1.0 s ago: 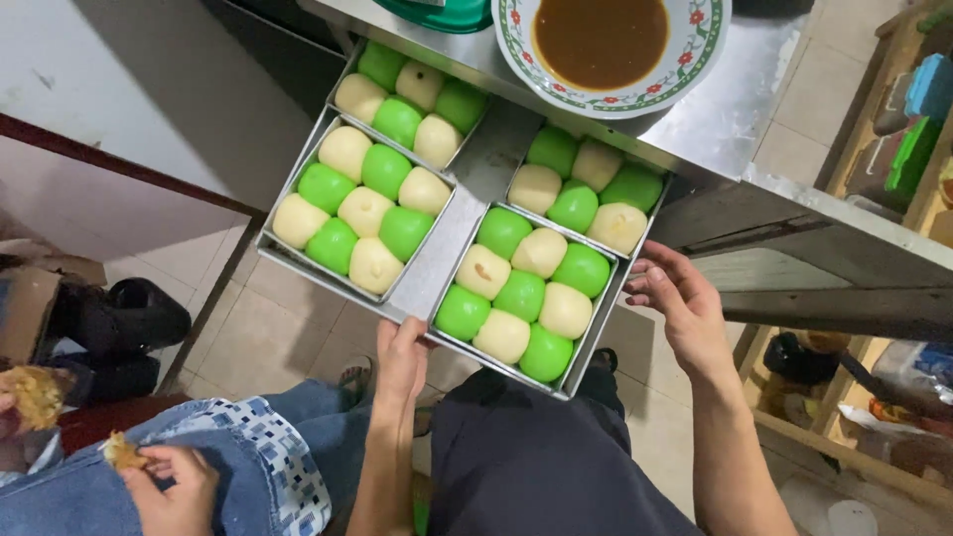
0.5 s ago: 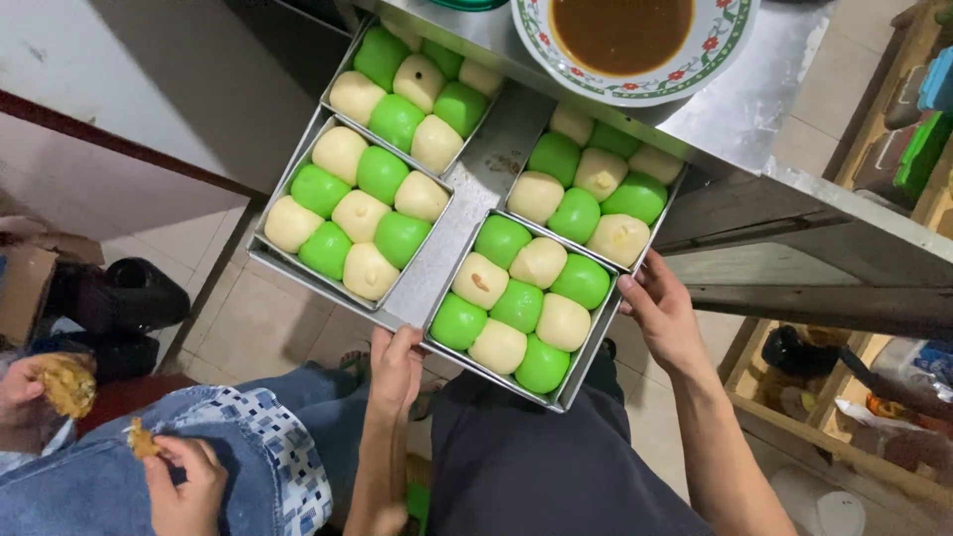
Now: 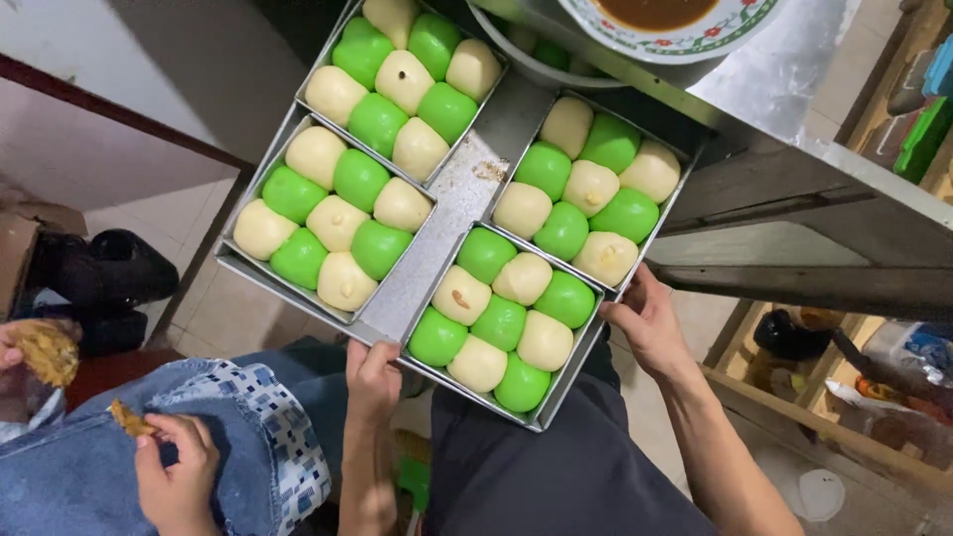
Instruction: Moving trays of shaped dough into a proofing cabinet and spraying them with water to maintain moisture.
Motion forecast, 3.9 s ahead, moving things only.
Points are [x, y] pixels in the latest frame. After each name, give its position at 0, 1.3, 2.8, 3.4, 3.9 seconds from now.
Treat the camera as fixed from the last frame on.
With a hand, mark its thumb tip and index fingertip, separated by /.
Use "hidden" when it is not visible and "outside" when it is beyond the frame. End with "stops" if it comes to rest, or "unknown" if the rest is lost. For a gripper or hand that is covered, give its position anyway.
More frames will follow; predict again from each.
large metal baking tray: [462, 201] [462, 194] [494, 116] stops
square pan of green and cream dough balls: [334, 220] [340, 225] [388, 111] stops
square pan of green and cream dough balls: [502, 322] [508, 321] [553, 216] [560, 206] [556, 203]
left hand: [394, 348]/[374, 302] [399, 349]/[380, 301] [427, 249]/[431, 255] [466, 200]/[464, 216] [455, 219]/[455, 235]
right hand: [595, 305]/[602, 257] [602, 305]/[604, 262] [611, 314]/[599, 287] [617, 287]/[612, 287] [620, 297]/[613, 297]

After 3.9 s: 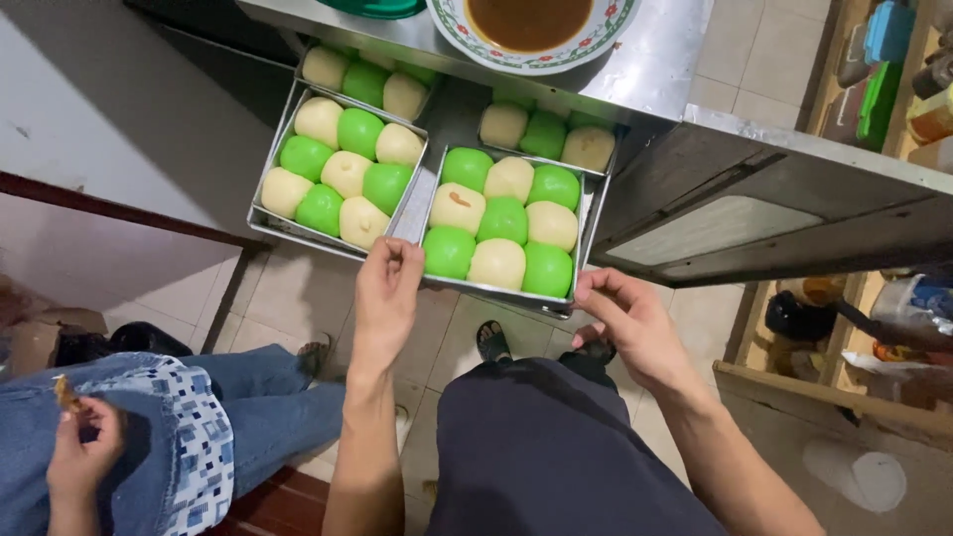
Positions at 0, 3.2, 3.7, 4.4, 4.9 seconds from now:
left hand: [411, 249]/[415, 263] [545, 351]/[530, 343] [540, 333]/[531, 322] [442, 300]/[436, 291] [466, 297]/[445, 273]

